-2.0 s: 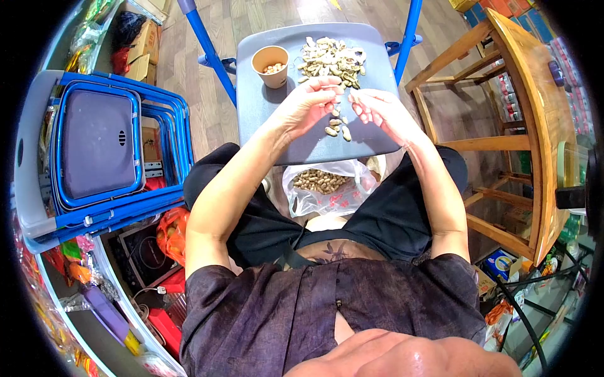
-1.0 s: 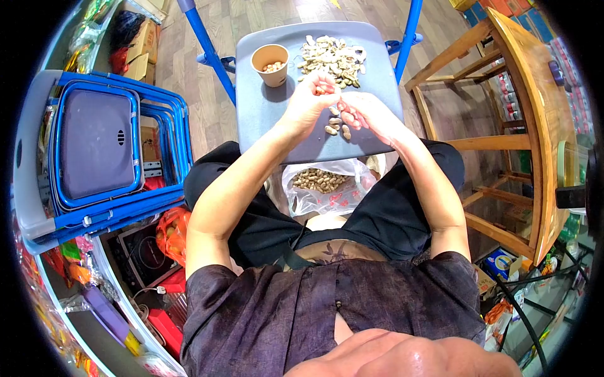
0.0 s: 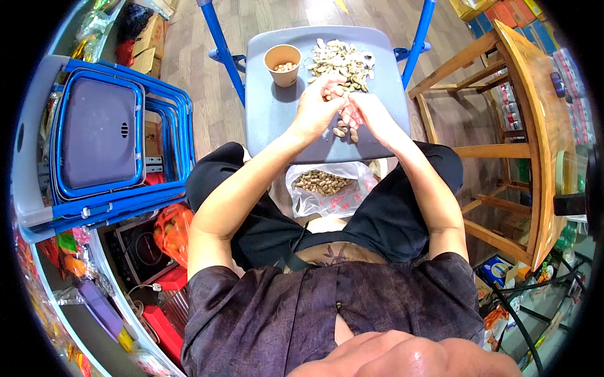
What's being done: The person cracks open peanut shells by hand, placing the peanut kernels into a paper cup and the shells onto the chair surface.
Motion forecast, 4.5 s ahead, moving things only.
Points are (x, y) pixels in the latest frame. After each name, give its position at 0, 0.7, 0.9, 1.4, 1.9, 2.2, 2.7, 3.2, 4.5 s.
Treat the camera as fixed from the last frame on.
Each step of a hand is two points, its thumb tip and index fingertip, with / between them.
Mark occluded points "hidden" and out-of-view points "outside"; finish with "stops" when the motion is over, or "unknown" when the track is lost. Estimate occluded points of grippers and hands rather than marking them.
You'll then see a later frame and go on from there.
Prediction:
peanut pod: (346, 96) (360, 97) (356, 95) (356, 96) (359, 97) (357, 98) (357, 102) (363, 99) (347, 86)
left hand: (346, 101)/(345, 81) (341, 86)/(353, 87) (354, 104)/(360, 94) (353, 102)/(355, 95) (356, 103)/(357, 98) (355, 103)/(355, 100) (354, 107)/(354, 103) (359, 101)/(361, 101) (342, 82)/(349, 84)
right hand: (349, 94)/(342, 110) (360, 98)/(362, 107) (358, 98)/(361, 106) (360, 98)/(360, 111) (360, 99)/(366, 113) (359, 100)/(363, 113) (356, 101)/(356, 118) (360, 95)/(354, 113) (354, 82)/(349, 97)

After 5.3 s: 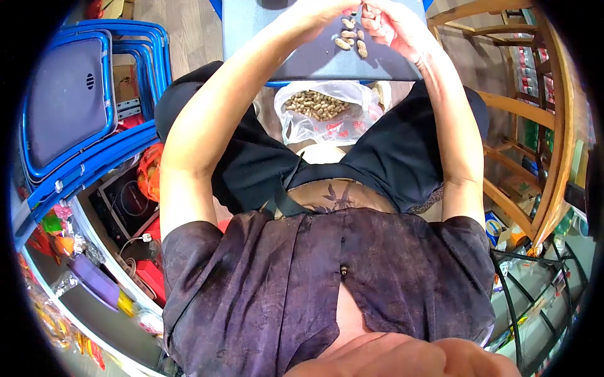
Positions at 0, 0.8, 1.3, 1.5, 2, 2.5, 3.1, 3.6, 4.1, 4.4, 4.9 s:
handful of peanut kernels: hidden hidden (313, 14) (303, 18) (282, 33) (273, 40) (286, 36) (268, 56) (282, 27) (307, 19) (348, 62)
left hand: (360, 5)/(374, 4) outside outside outside outside outside/(261, 2) outside/(293, 2) (220, 6)/(255, 12) outside (309, 5)/outside (387, 54)/(411, 33)
right hand: outside/(365, 11) (326, 130)/(326, 134) (339, 111)/(340, 108) (341, 108)/(341, 109) (335, 114)/(338, 115) (340, 115)/(343, 117) (338, 112)/(338, 115) (333, 117)/(334, 121) (333, 108)/(334, 112) (358, 84)/(354, 84) (462, 80)/(465, 57)

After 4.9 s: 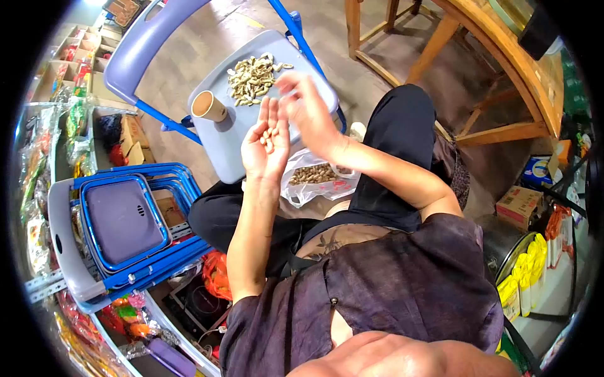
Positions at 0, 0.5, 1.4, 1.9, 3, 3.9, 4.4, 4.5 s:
handful of peanut kernels: (267, 139) (252, 118) (228, 83) (207, 109) stops
peanut pod: (282, 122) (282, 122) (282, 122) (282, 122) (281, 121) (245, 81) (235, 79) (235, 79)
left hand: (260, 125)/(266, 101) (361, 94)/(356, 61) (147, 121)/(151, 104) (146, 145)/(149, 132) (255, 112)/(260, 103) (240, 84)/(241, 79) (221, 85)/(226, 80) (222, 88)/(226, 82)
right hand: (275, 107)/(274, 91) (345, 68)/(307, 58) (205, 78)/(202, 87) (177, 89)/(178, 96) (277, 127)/(289, 116) (244, 84)/(248, 91) (236, 77)/(237, 86) (236, 72)/(237, 82)

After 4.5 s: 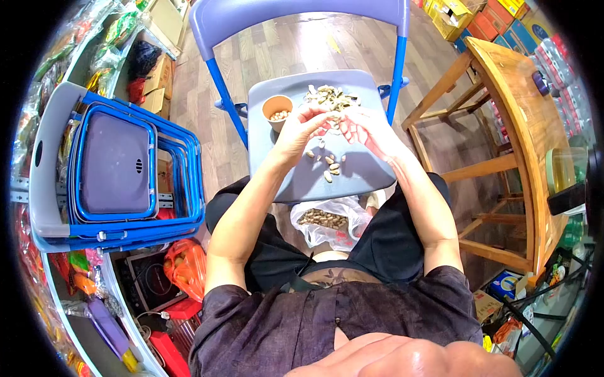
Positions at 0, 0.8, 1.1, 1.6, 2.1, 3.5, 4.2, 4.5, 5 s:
peanut pod: (338, 115) (325, 116) (326, 115) (330, 121) (338, 137) (342, 134) (331, 133) (331, 135) (338, 137)
left hand: (326, 118)/(329, 112) (320, 118)/(322, 111) (323, 119)/(325, 111) (330, 126)/(329, 124) (337, 141)/(336, 139) (337, 135)/(338, 134) (330, 126)/(334, 127) (332, 136)/(335, 131) (334, 145)/(331, 142)
right hand: (349, 113)/(342, 121) (331, 116)/(325, 121) (336, 112)/(328, 121) (332, 115)/(341, 139) (342, 131)/(342, 155) (340, 135)/(332, 147) (338, 129)/(331, 137) (333, 132)/(330, 140) (331, 142)/(334, 151)

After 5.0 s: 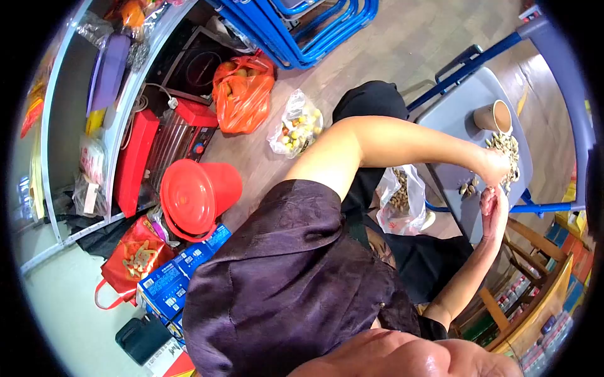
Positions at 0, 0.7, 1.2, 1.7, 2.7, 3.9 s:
left hand: (492, 185)/(492, 179) (506, 191)/(506, 191) (498, 199)/(498, 196) (505, 184)/(507, 190) (512, 161)/(516, 164) (486, 182)/(486, 177)
right hand: (499, 184)/(492, 190) (520, 187)/(514, 183) (514, 190)/(512, 183) (510, 193)/(514, 188) (476, 193)/(478, 196) (489, 196)/(486, 202)

